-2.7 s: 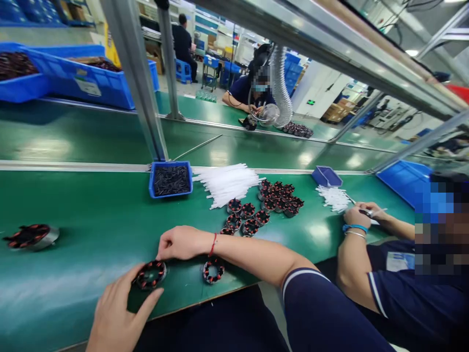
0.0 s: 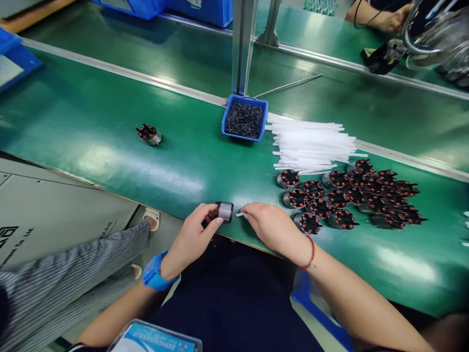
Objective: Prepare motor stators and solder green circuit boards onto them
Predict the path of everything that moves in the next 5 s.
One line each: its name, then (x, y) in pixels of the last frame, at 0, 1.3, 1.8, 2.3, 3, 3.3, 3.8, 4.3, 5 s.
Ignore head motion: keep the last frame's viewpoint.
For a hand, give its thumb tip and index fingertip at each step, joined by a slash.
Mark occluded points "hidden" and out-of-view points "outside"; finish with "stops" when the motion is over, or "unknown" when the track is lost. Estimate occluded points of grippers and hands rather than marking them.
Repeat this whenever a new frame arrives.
copper-wound motor stator: (224, 211) (219, 215) (240, 212) (239, 214) (238, 217) (237, 216) (250, 210) (244, 213) (235, 220)
white insulation strip: (241, 214) (234, 217) (251, 217) (250, 214) (252, 225) (249, 227) (268, 231) (271, 230) (265, 252)
white insulation strip: hidden hidden hidden hidden hidden hidden hidden (310, 167) (247, 222)
left hand: (219, 217)/(222, 209) (212, 220)/(219, 216) (233, 220)/(238, 217) (226, 217)/(237, 214) (226, 221)/(231, 225) (235, 224)/(233, 222) (245, 220)/(246, 218) (238, 220)/(238, 223) (230, 229)/(231, 225)
right hand: (247, 213)/(244, 218) (231, 220)/(227, 219) (252, 220)/(246, 216) (249, 217)/(244, 219) (241, 224)/(244, 227) (243, 225)/(241, 229) (307, 168)/(302, 165) (308, 169)/(304, 164) (244, 219)/(243, 227)

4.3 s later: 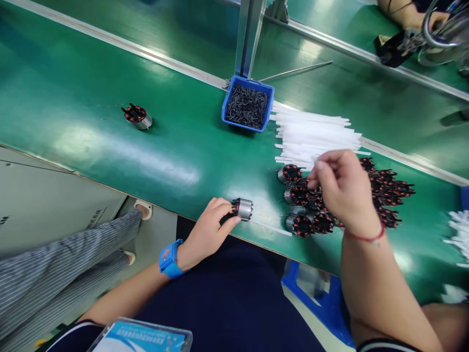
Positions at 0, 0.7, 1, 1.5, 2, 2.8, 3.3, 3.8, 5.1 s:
copper-wound motor stator: (243, 209) (234, 216) (234, 216) (235, 220) (236, 215) (242, 208) (236, 213) (237, 213) (240, 214)
white insulation strip: (270, 228) (263, 250) (264, 247) (266, 257) (254, 259) (264, 231) (259, 225) (255, 223) hidden
white insulation strip: (317, 164) (246, 218) (247, 221) (249, 224) (252, 227) (260, 223) hidden hidden hidden
white insulation strip: hidden hidden hidden hidden hidden hidden (310, 155) (257, 217) (254, 223)
left hand: (237, 216)/(237, 219) (228, 225)/(229, 221) (228, 226)/(229, 223) (224, 222)/(228, 227) (229, 222)/(229, 219) (240, 214)/(238, 216) (232, 221)/(232, 220) (232, 222)/(233, 214) (225, 217)/(231, 214)
right hand: (315, 166)/(311, 160) (244, 216)/(241, 224) (248, 223)/(242, 224) (243, 222)/(245, 228) (242, 225)/(242, 229) (309, 165)/(305, 160) (314, 159)/(312, 157) (265, 221)/(257, 219) (244, 223)/(240, 220)

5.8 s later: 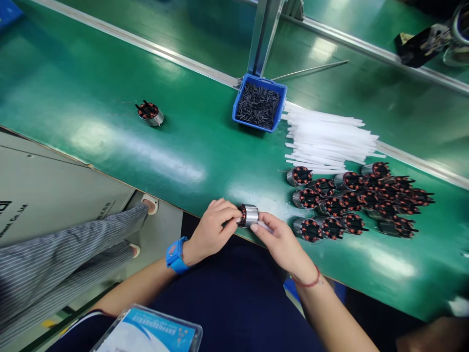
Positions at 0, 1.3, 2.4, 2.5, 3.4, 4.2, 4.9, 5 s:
white insulation strip: hidden hidden (258, 216) (263, 223) (262, 223) (269, 233) hidden hidden
white insulation strip: hidden hidden hidden hidden hidden hidden (332, 156) (299, 188)
left hand: (237, 216)/(241, 223) (245, 221)/(243, 221) (241, 220)/(244, 212) (242, 220)/(244, 217) (235, 216)/(239, 220) (239, 219)/(240, 215) stops
right hand: (252, 226)/(247, 223) (328, 170)/(321, 165) (258, 222)/(251, 224) (259, 225)/(250, 219) (250, 221)/(252, 222) (318, 184)/(314, 177) (334, 167)/(332, 163) (314, 199)/(307, 193)

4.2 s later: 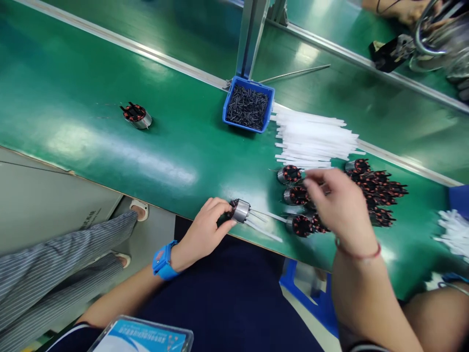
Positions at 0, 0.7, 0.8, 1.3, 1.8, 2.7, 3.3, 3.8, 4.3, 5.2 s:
white insulation strip: hidden (318, 154) (289, 186) (263, 217) (253, 226) (252, 228) (247, 224) (254, 235) hidden hidden
left hand: (233, 219)/(234, 216) (236, 220)/(235, 217) (235, 221)/(234, 216) (236, 220)/(236, 215) (225, 218)/(235, 220) (227, 226)/(232, 230) (235, 220)/(233, 217) stops
right hand: (307, 181)/(303, 175) (320, 165)/(318, 161) (303, 196)/(297, 191) (278, 224)/(270, 217) (250, 228)/(241, 221) (241, 227)/(238, 227) (244, 227)/(239, 222) (278, 214)/(274, 194) (306, 167)/(303, 167) (312, 163)/(311, 163)

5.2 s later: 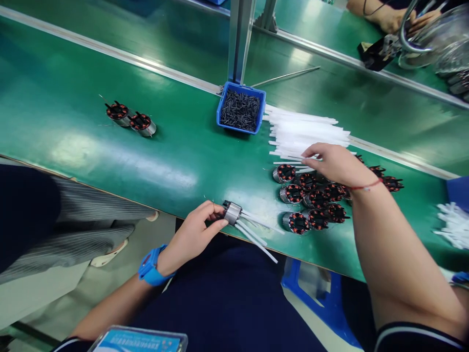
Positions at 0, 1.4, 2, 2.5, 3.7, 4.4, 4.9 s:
copper-wound motor stator: (232, 212) (232, 213) (233, 214) (231, 214) (277, 213) (325, 241) (395, 282)
white insulation strip: (295, 158) (241, 223) (250, 225) (251, 238) hidden hidden hidden
left hand: (225, 219)/(226, 218) (216, 217)/(226, 216) (221, 218)/(225, 221) (228, 224)/(230, 218) (270, 208)/(276, 211) (306, 231)/(316, 232) (387, 275)/(383, 269)
right hand: (305, 162)/(304, 161) (241, 223)/(232, 223) (238, 224)/(241, 225) (249, 230)/(240, 219) (292, 218)/(289, 210) (334, 229)/(327, 234) (370, 279)/(375, 259)

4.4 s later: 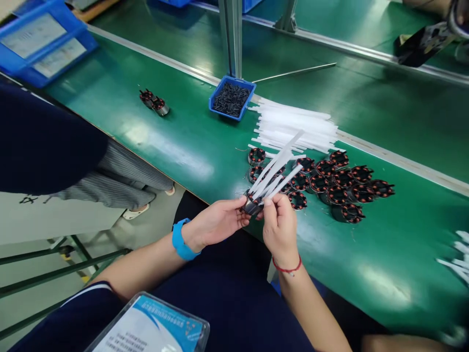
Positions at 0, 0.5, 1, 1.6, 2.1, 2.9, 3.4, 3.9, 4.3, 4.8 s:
copper-wound motor stator: (253, 204) (310, 258) (388, 257) hidden hidden hidden hidden hidden hidden hidden
copper-wound motor stator: (252, 199) (252, 199) (252, 198) (205, 181) (220, 190) (220, 191) (216, 190) stops
white insulation strip: hidden hidden hidden hidden (236, 204) (229, 196) (228, 199) (224, 198) (228, 201) (228, 204)
left hand: (247, 199)/(253, 200) (298, 245)/(305, 246) (244, 207)/(252, 203) (206, 184)/(209, 186) (216, 194)/(218, 193) (210, 192)/(216, 191) (205, 191)/(209, 195) (213, 195)/(212, 192) stops
right hand: (267, 200)/(263, 204) (297, 257)/(312, 243) (349, 238)/(375, 231) (299, 150)/(299, 154) (238, 210)/(235, 206) (227, 198)/(224, 200) (220, 195)/(224, 201) (222, 198)/(219, 196) (262, 165)/(263, 160) (280, 145)/(280, 144)

